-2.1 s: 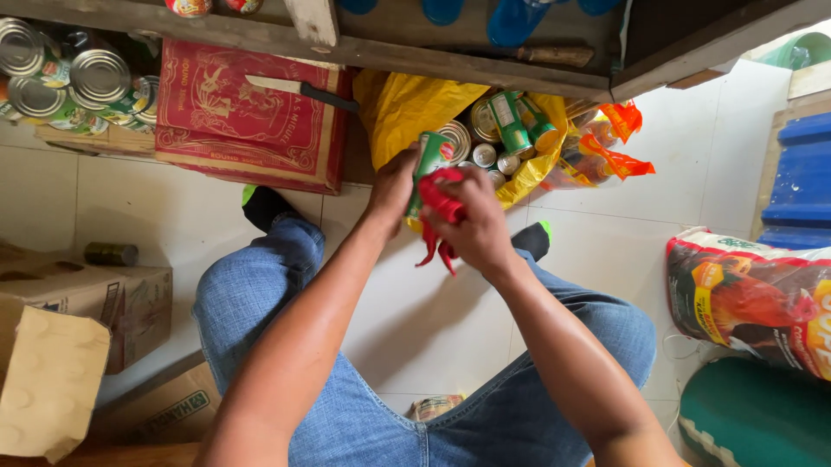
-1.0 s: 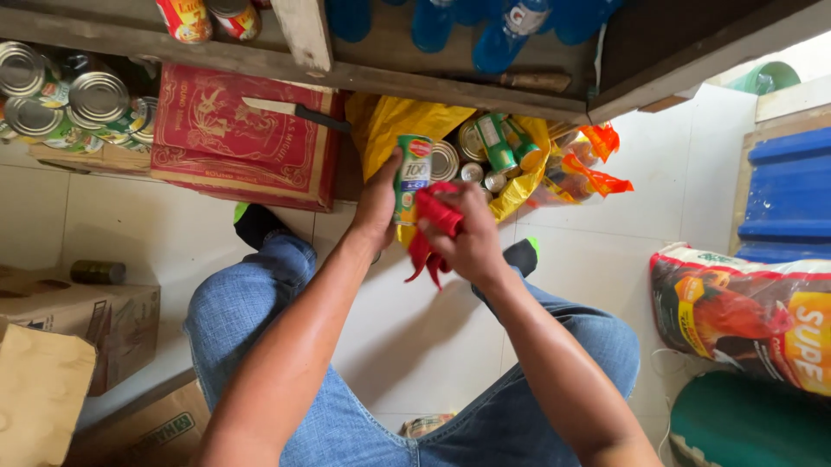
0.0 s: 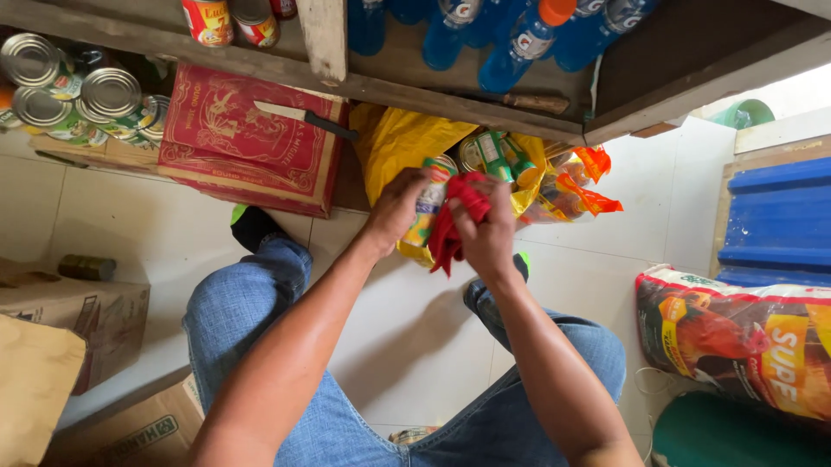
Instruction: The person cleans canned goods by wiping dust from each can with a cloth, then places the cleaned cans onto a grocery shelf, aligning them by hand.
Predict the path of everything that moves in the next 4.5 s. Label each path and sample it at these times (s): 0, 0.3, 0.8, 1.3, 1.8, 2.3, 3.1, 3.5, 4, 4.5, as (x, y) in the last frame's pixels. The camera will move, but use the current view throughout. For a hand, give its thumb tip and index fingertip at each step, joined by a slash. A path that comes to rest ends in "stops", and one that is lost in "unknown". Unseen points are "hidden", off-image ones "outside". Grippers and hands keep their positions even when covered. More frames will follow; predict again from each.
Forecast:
green Del Monte juice can: (427, 204) (417, 189) (415, 191) (409, 194) (420, 195) (428, 208) (423, 198) (424, 208) (418, 196) (423, 200)
red cloth: (456, 215) (428, 232) (418, 241) (415, 243) (446, 230) (457, 222) (452, 218) (458, 209) (441, 218) (448, 229)
left hand: (421, 175)/(432, 179) (403, 166)/(416, 172) (408, 171)/(418, 173) (403, 170)/(413, 175) (409, 166)/(422, 172) (425, 177)/(432, 180) (414, 167)/(425, 171) (415, 173)/(425, 176) (412, 168)/(425, 173) (424, 176)/(437, 175)
right hand: (452, 206)/(466, 191) (421, 235)/(433, 211) (414, 248)/(425, 221) (410, 250)/(422, 220) (443, 215)/(459, 197) (446, 211)/(464, 190) (449, 211)/(466, 194) (458, 207)/(465, 180) (434, 221)/(442, 189) (461, 202)/(453, 192)

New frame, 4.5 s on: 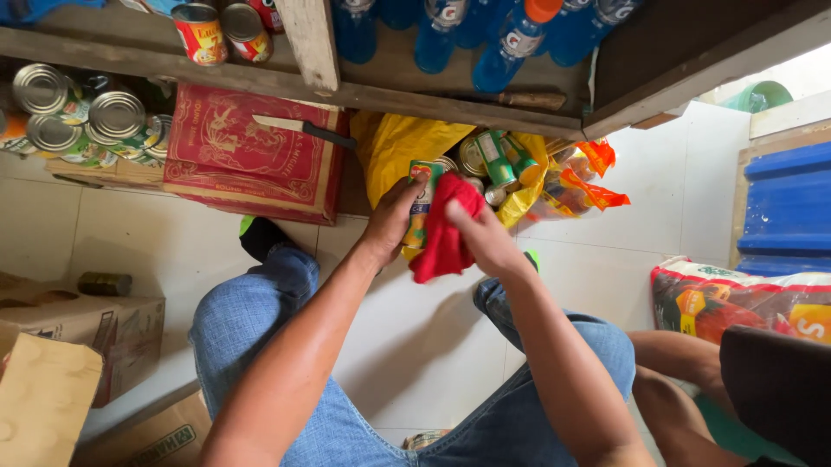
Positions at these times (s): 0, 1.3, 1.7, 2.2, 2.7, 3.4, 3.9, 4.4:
green Del Monte juice can: (419, 202) (412, 210) (404, 187) (405, 189) (413, 196) (426, 215) (401, 187) (414, 201)
red cloth: (447, 230) (443, 212) (425, 242) (427, 248) (437, 251) (470, 211) (469, 222) (438, 230)
left hand: (419, 178)/(433, 176) (399, 173)/(418, 178) (389, 168)/(408, 172) (388, 169)/(407, 172) (402, 180)/(412, 181) (417, 182)/(428, 187) (389, 160)/(405, 165) (397, 164)/(423, 176)
right hand: (458, 202)/(450, 192) (437, 236)/(430, 200) (425, 251)/(416, 221) (428, 252)/(415, 227) (434, 248)/(429, 229) (464, 213)/(462, 198) (465, 220)/(462, 198) (431, 233)/(438, 216)

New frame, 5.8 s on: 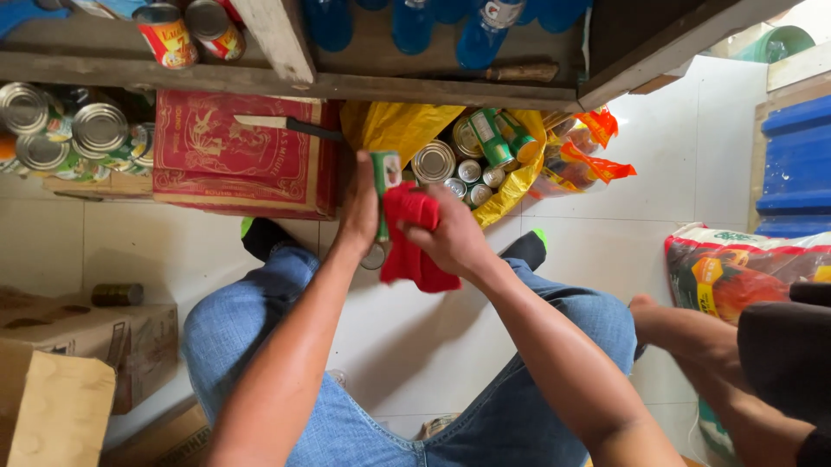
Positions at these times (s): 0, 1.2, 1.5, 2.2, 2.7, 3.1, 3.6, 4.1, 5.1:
green Del Monte juice can: (384, 188) (388, 192) (371, 186) (412, 209) (415, 206) (404, 186) (389, 181) (424, 209) (407, 199)
red cloth: (412, 233) (440, 211) (404, 244) (443, 212) (445, 214) (428, 234) (453, 258) (456, 215) (442, 245)
left hand: (360, 157)/(397, 173) (368, 155)/(391, 162) (356, 157)/(373, 169) (407, 171)/(416, 180) (414, 165)/(420, 178) (394, 151)/(405, 168) (361, 146)/(395, 157) (423, 172)/(425, 182) (384, 162)/(405, 170)
right hand: (405, 235)/(410, 206) (435, 210)/(429, 176) (394, 248)/(396, 213) (423, 204)/(433, 182) (430, 203)/(438, 185) (416, 228)/(420, 207) (431, 247)/(436, 230) (447, 191)/(453, 175) (427, 219)/(432, 208)

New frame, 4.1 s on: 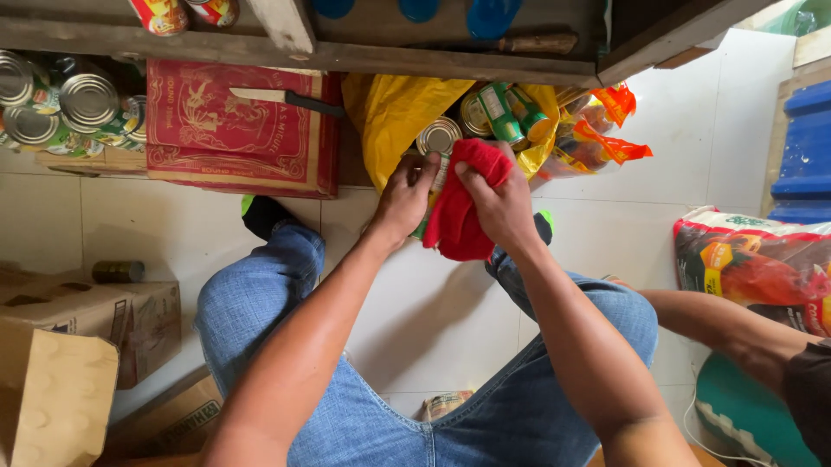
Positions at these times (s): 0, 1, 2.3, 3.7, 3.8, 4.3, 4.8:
green Del Monte juice can: (430, 193) (413, 182) (412, 181) (426, 194) (423, 189) (429, 202) (405, 177)
red cloth: (464, 201) (448, 232) (437, 238) (462, 205) (453, 210) (473, 198) (449, 245)
left hand: (430, 154)/(431, 165) (389, 143)/(411, 152) (407, 146)/(416, 153) (428, 152)/(433, 159) (423, 151)/(428, 157) (439, 161)/(442, 163) (389, 140)/(412, 151)
right hand: (455, 175)/(462, 157) (433, 205)/(438, 193) (429, 206)/(439, 188) (454, 185)/(456, 175) (451, 182)/(461, 172) (470, 165)/(471, 154) (428, 217)/(432, 203)

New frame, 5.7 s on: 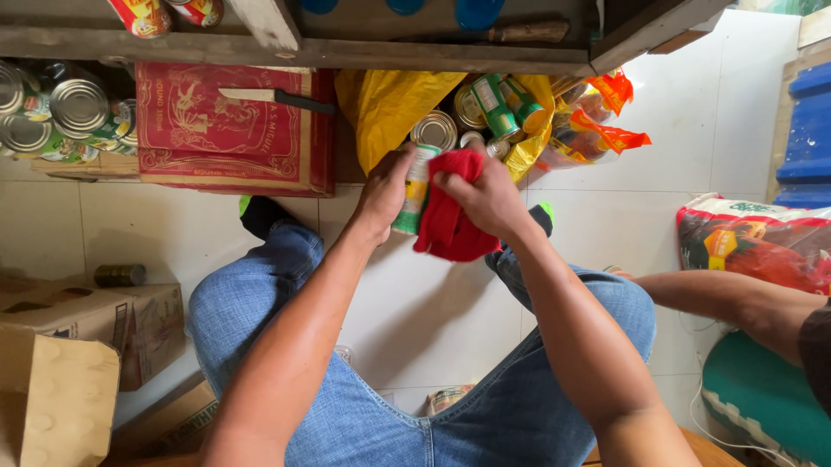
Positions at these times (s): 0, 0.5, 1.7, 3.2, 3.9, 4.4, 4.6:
red cloth: (453, 208) (477, 178) (454, 183) (470, 172) (421, 205) (429, 197) (437, 186)
left hand: (406, 147)/(421, 154) (412, 147)/(438, 159) (405, 149)/(427, 163) (416, 150)/(438, 179) (391, 141)/(419, 161) (394, 147)/(420, 168) (402, 146)/(427, 165)
right hand: (444, 176)/(448, 164) (470, 148)/(471, 140) (436, 176)/(452, 143) (457, 160)/(474, 126) (423, 212)/(415, 173) (428, 207)/(422, 164) (430, 196)/(432, 153)

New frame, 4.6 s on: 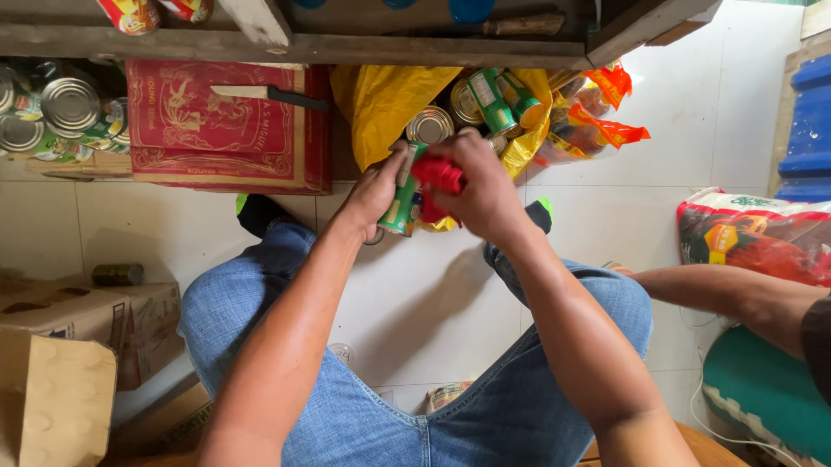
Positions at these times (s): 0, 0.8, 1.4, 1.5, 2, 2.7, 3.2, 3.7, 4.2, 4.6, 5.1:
green Del Monte juice can: (405, 189) (400, 167) (410, 174) (409, 170) (403, 169) (399, 176) (405, 177) (404, 176) (394, 172) (405, 166) (410, 168)
red cloth: (438, 183) (483, 135) (447, 184) (448, 179) (437, 174) (436, 201) (436, 199) (439, 203) (456, 247) (408, 206) (409, 212)
left hand: (403, 143)/(427, 162) (383, 125)/(417, 144) (407, 138)/(425, 146) (402, 133)/(421, 145) (396, 135)/(412, 144) (402, 142)/(411, 142) (399, 143)/(407, 142) (401, 140)/(407, 143) (377, 131)/(405, 143) (388, 136)/(412, 147) (400, 141)/(422, 157)
right hand: (431, 193)/(433, 150) (482, 142)/(499, 117) (444, 158)/(451, 131) (446, 157)/(455, 126) (431, 173)/(430, 155) (432, 187)/(431, 172) (433, 184)/(433, 169) (431, 189)/(432, 178) (433, 236)/(427, 209) (421, 227)/(406, 195) (418, 225)/(406, 196)

